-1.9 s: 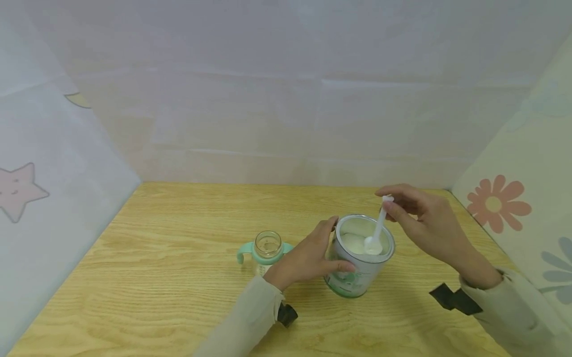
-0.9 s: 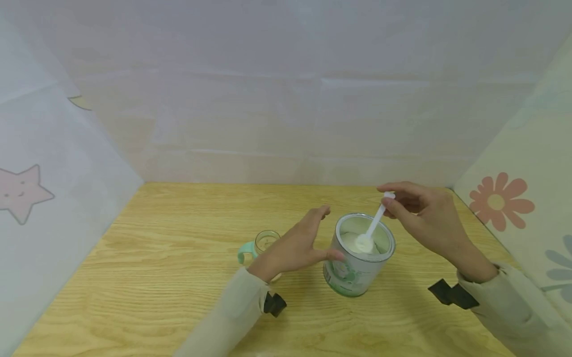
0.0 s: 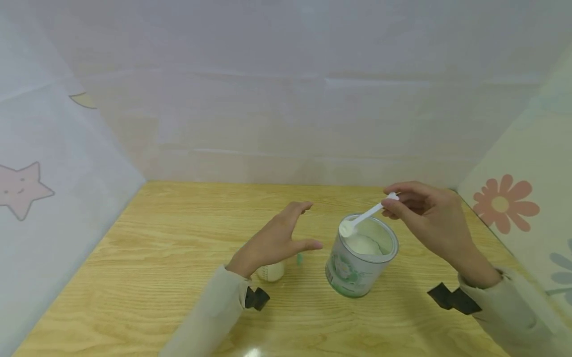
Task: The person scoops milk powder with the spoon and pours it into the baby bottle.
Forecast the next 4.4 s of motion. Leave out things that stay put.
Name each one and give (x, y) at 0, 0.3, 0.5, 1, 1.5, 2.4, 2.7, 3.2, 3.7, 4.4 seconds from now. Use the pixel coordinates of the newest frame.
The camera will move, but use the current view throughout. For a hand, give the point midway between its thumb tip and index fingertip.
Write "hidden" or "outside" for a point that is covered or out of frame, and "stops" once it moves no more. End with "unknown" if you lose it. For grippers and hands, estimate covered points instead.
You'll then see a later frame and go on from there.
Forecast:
white plastic measuring spoon: (366, 215) (359, 214) (355, 215) (347, 214) (337, 217) (311, 222) (304, 223) (298, 223) (298, 224) (290, 231)
left hand: (323, 225) (312, 224) (306, 223) (292, 223) (281, 228) (276, 243) (278, 247) stops
right hand: (393, 201) (386, 204) (383, 206) (375, 207) (364, 210) (337, 216) (329, 217) (322, 220) (320, 222) (310, 230)

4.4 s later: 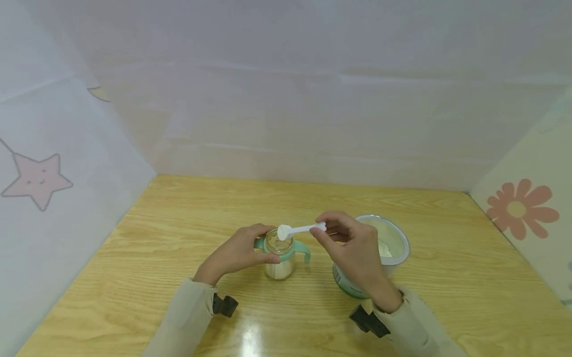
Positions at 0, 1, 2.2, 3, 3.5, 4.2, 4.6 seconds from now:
white plastic measuring spoon: (300, 230) (297, 237) (293, 241) (315, 231) (333, 227) (363, 222) (378, 223)
left hand: (287, 247) (288, 246) (285, 244) (292, 232) (302, 228) (324, 228) (338, 231)
right hand: (320, 230) (316, 241) (313, 250) (335, 235) (355, 229) (388, 219) (402, 219)

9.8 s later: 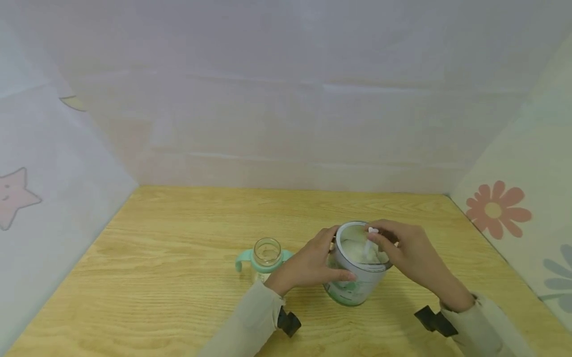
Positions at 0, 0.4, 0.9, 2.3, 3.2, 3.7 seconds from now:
white plastic measuring spoon: (368, 247) (377, 241) (374, 246) (380, 238) (378, 233) (378, 232)
right hand: (374, 236) (387, 222) (384, 231) (389, 215) (397, 217) (396, 215)

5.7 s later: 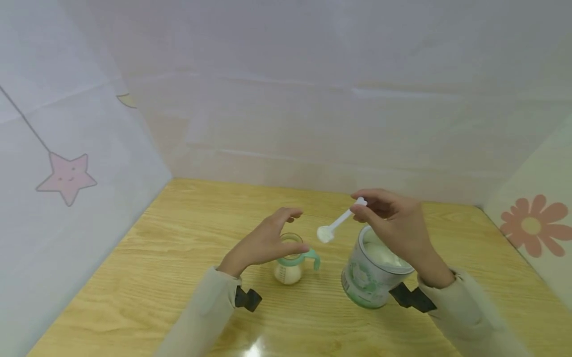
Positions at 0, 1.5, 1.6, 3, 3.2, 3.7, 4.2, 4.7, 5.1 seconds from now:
white plastic measuring spoon: (341, 220) (307, 229) (307, 229) (299, 249) (300, 251) (301, 252) (311, 242) (332, 234) (355, 226)
left hand: (312, 230) (298, 252) (298, 252) (298, 252) (298, 252) (297, 251) (299, 244) (305, 234) (314, 230)
right hand: (361, 205) (322, 218) (321, 219) (318, 263) (319, 270) (319, 270) (331, 253) (354, 235) (378, 224)

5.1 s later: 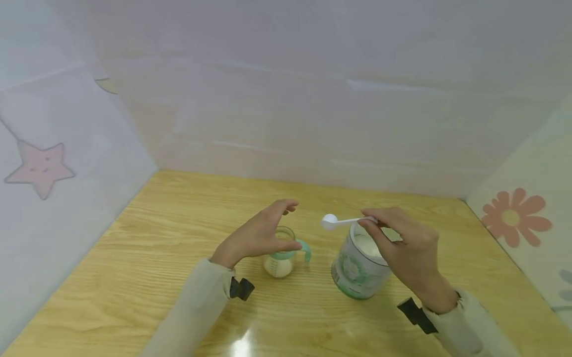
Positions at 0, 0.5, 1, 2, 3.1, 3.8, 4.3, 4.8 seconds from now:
white plastic measuring spoon: (347, 221) (370, 220) (383, 225) (384, 233) (371, 241) (373, 243) (371, 246) (373, 248)
left hand: (305, 225) (325, 227) (342, 230) (365, 242) (366, 241) (371, 245) stops
right hand: (370, 219) (393, 216) (404, 217) (396, 233) (374, 243) stops

